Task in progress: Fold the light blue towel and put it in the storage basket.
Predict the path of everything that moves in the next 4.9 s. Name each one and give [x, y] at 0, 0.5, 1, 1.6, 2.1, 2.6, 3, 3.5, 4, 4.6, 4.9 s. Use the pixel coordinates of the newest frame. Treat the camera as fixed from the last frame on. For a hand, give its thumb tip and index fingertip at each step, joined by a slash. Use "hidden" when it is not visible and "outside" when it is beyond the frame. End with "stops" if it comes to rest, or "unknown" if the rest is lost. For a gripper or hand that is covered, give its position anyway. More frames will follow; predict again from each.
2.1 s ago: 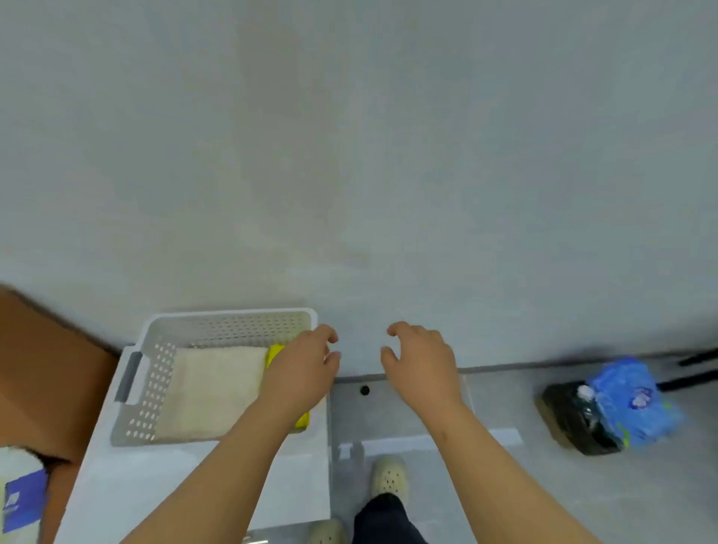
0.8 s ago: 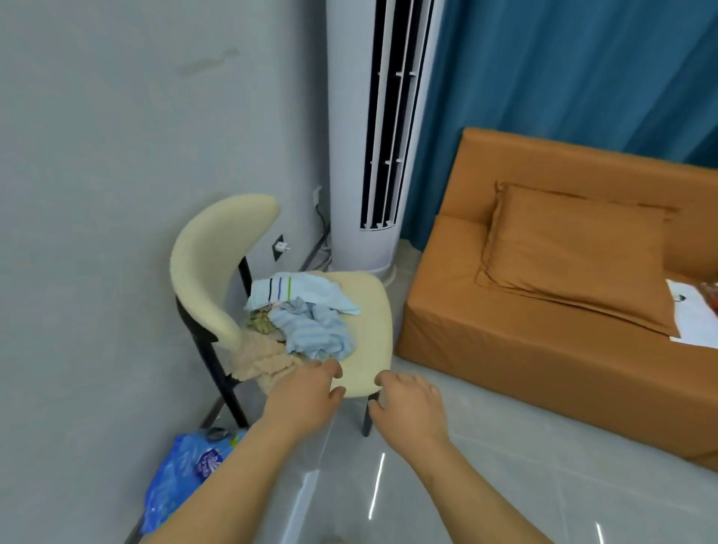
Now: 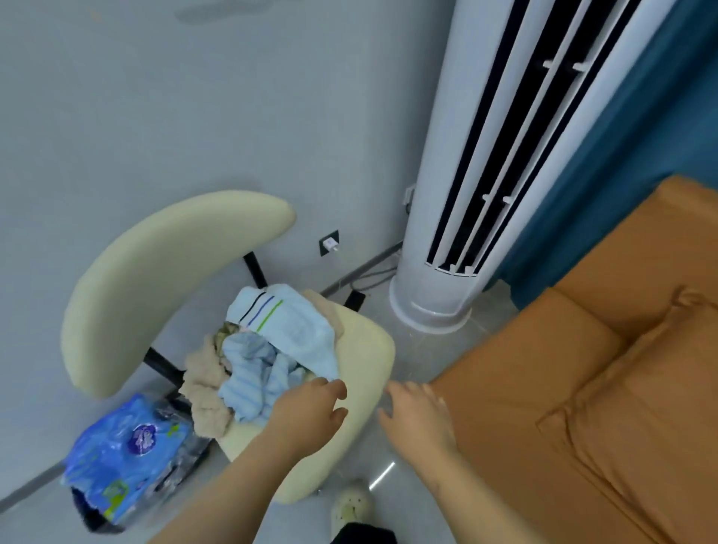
light blue towel with black, blue and green stripes: [293, 324] [293, 324] [293, 324] [294, 328] [310, 315] [340, 335] [350, 353] [353, 359] [344, 366] [340, 365] [349, 365]
left hand: [348, 399]/[345, 385] [326, 327]/[322, 324] [306, 354]/[302, 349] [330, 368]/[317, 370] [309, 307]/[321, 311] [303, 296]/[323, 290] [310, 321]/[322, 324] [319, 341]/[323, 341] [315, 358]/[316, 362] [300, 377]/[300, 380] [328, 373]/[331, 373]
right hand: [382, 398]/[384, 385] [356, 322]/[354, 314] [315, 351]/[309, 340] [326, 362]/[331, 362] [319, 288]/[336, 291] [333, 238]/[353, 243] [339, 308]/[335, 301] [345, 329]/[342, 329] [356, 350]/[339, 335] [342, 315]/[358, 315] [358, 317]/[368, 321]

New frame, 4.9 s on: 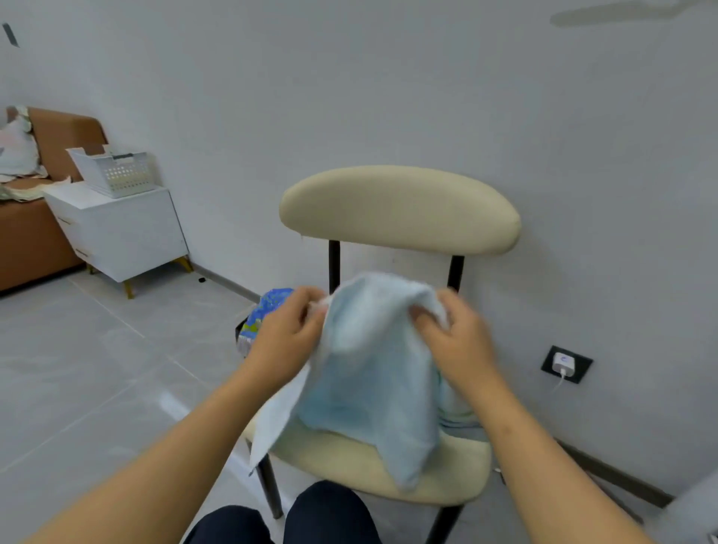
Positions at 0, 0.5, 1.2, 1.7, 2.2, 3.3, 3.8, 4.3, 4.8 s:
light blue towel with black, blue and green stripes: [368, 370] [363, 455] [366, 457] [366, 448] [374, 472] [372, 387] [352, 392] [352, 391] [362, 382]
left hand: [323, 297]/[326, 306] [346, 436]/[343, 395] [358, 407]/[346, 390] [294, 411]/[297, 391] [348, 417]/[330, 421] [326, 298]/[346, 287] [332, 326]/[325, 306] [313, 419]/[307, 392] [313, 378]/[311, 382]
right hand: [413, 305]/[417, 318] [379, 444]/[390, 397] [392, 412]/[404, 391] [408, 407]/[396, 400] [420, 429]/[410, 431] [444, 313]/[440, 314] [398, 331]/[406, 307] [363, 433]/[378, 406] [437, 386]/[445, 363]

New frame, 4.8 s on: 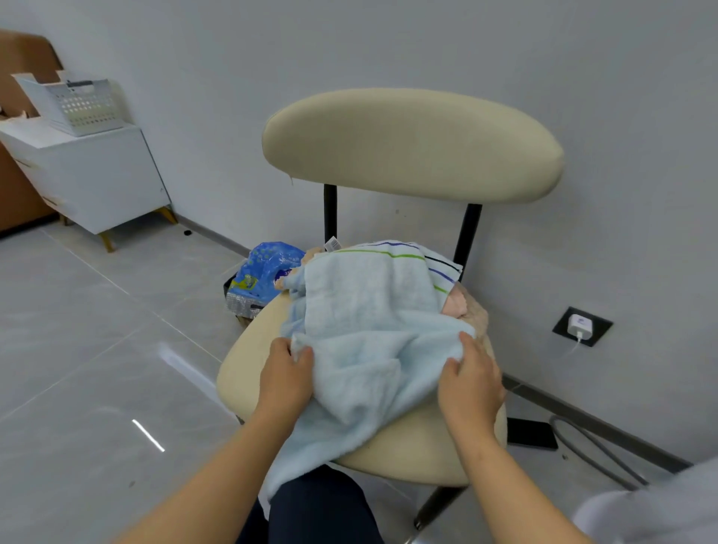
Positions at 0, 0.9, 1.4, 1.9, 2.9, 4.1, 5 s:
light blue towel with black, blue and green stripes: [365, 348] [377, 344] [384, 345] [381, 356] [377, 334] [380, 387] [382, 385]
left hand: [307, 343]/[306, 349] [332, 345]/[321, 319] [345, 385]/[364, 357] [346, 335]/[344, 340] [350, 368]/[333, 349] [321, 367]/[330, 364] [310, 380]/[311, 391]
right hand: [453, 354]/[463, 327] [434, 354]/[436, 339] [392, 397]/[400, 405] [420, 349]/[425, 350] [430, 365]/[433, 347] [447, 392]/[440, 398] [471, 412]/[468, 414]

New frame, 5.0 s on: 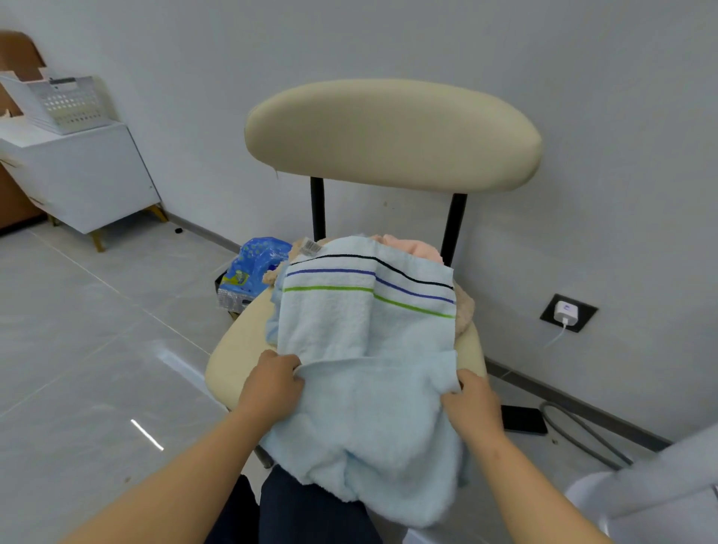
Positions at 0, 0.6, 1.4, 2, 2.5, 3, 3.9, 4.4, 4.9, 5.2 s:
light blue towel with black, blue and green stripes: [368, 372] [363, 377] [368, 372] [375, 346] [374, 329] [366, 356] [364, 345] [367, 338] [359, 362] [360, 404]
left hand: [297, 370]/[298, 380] [268, 360]/[285, 358] [304, 319]/[304, 302] [290, 237]/[297, 236] [295, 221]/[296, 222] [304, 321]/[308, 311] [254, 495]/[294, 417] [268, 395]/[272, 390] [270, 443]/[260, 438] [271, 484]/[264, 469]
right hand: [455, 396]/[451, 397] [445, 364]/[441, 376] [449, 339]/[442, 334] [469, 281]/[467, 277] [470, 269]/[466, 260] [423, 347]/[419, 332] [408, 487]/[392, 449] [452, 413]/[436, 409] [431, 452]/[416, 440] [432, 467]/[452, 455]

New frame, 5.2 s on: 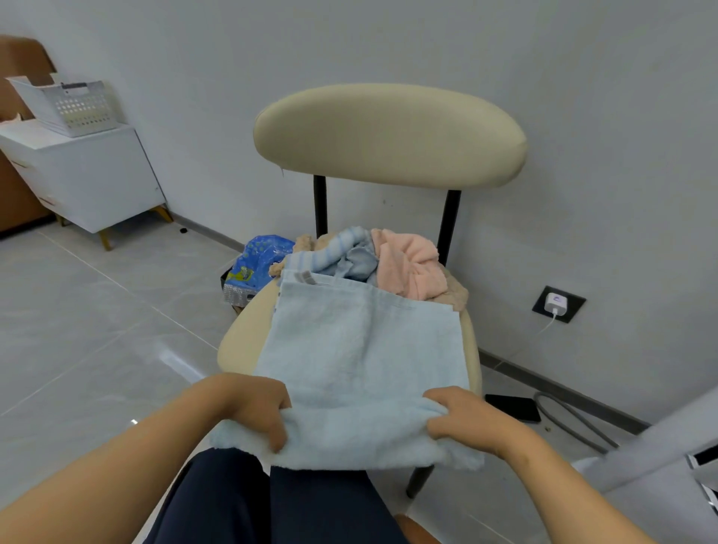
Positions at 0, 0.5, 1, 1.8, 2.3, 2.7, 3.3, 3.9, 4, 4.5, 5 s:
light blue towel with black, blue and green stripes: [361, 376] [360, 387] [359, 383] [360, 376] [360, 374] [361, 375] [372, 355] [373, 356] [373, 356] [368, 336] [363, 338]
left hand: [282, 446]/[275, 433] [310, 312]/[322, 310] [297, 281]/[291, 271] [295, 267]/[297, 258] [345, 402]/[331, 390] [314, 416]/[305, 406] [330, 315]/[319, 320] [303, 281]/[289, 280] [300, 276]/[294, 277] [280, 261]/[282, 262] [293, 315]/[257, 293]
right hand: [426, 429]/[444, 418] [440, 339]/[434, 333] [456, 322]/[457, 309] [456, 310]/[461, 299] [391, 401]/[395, 385] [402, 423]/[416, 418] [453, 325]/[448, 342] [458, 318]/[457, 317] [452, 317]/[451, 317] [461, 287]/[456, 288] [444, 322]/[465, 316]

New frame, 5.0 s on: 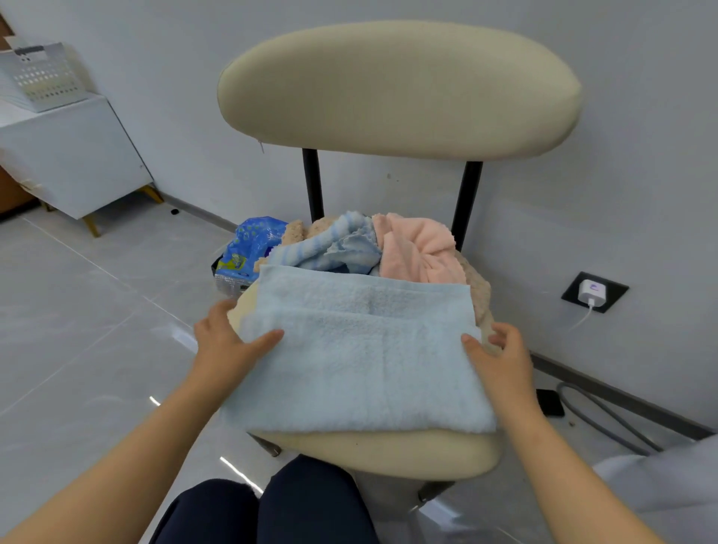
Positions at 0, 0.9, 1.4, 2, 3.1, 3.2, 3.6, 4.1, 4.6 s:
light blue towel with black, blue and green stripes: [365, 354] [372, 398] [372, 376] [372, 372] [378, 387] [380, 384] [381, 398] [378, 408] [363, 394]
left hand: [278, 330]/[234, 303] [279, 368]/[273, 339] [286, 309]/[272, 306] [271, 307]/[273, 309] [381, 339]/[385, 319] [384, 349]/[379, 314] [385, 364]/[375, 344] [384, 378]/[364, 351] [369, 334]/[361, 324]
right hand: [464, 333]/[489, 322] [468, 379]/[484, 350] [500, 302]/[503, 306] [478, 305]/[475, 306] [419, 393]/[405, 367] [425, 395]/[406, 367] [433, 381]/[418, 364] [439, 396]/[462, 405] [418, 379]/[394, 395]

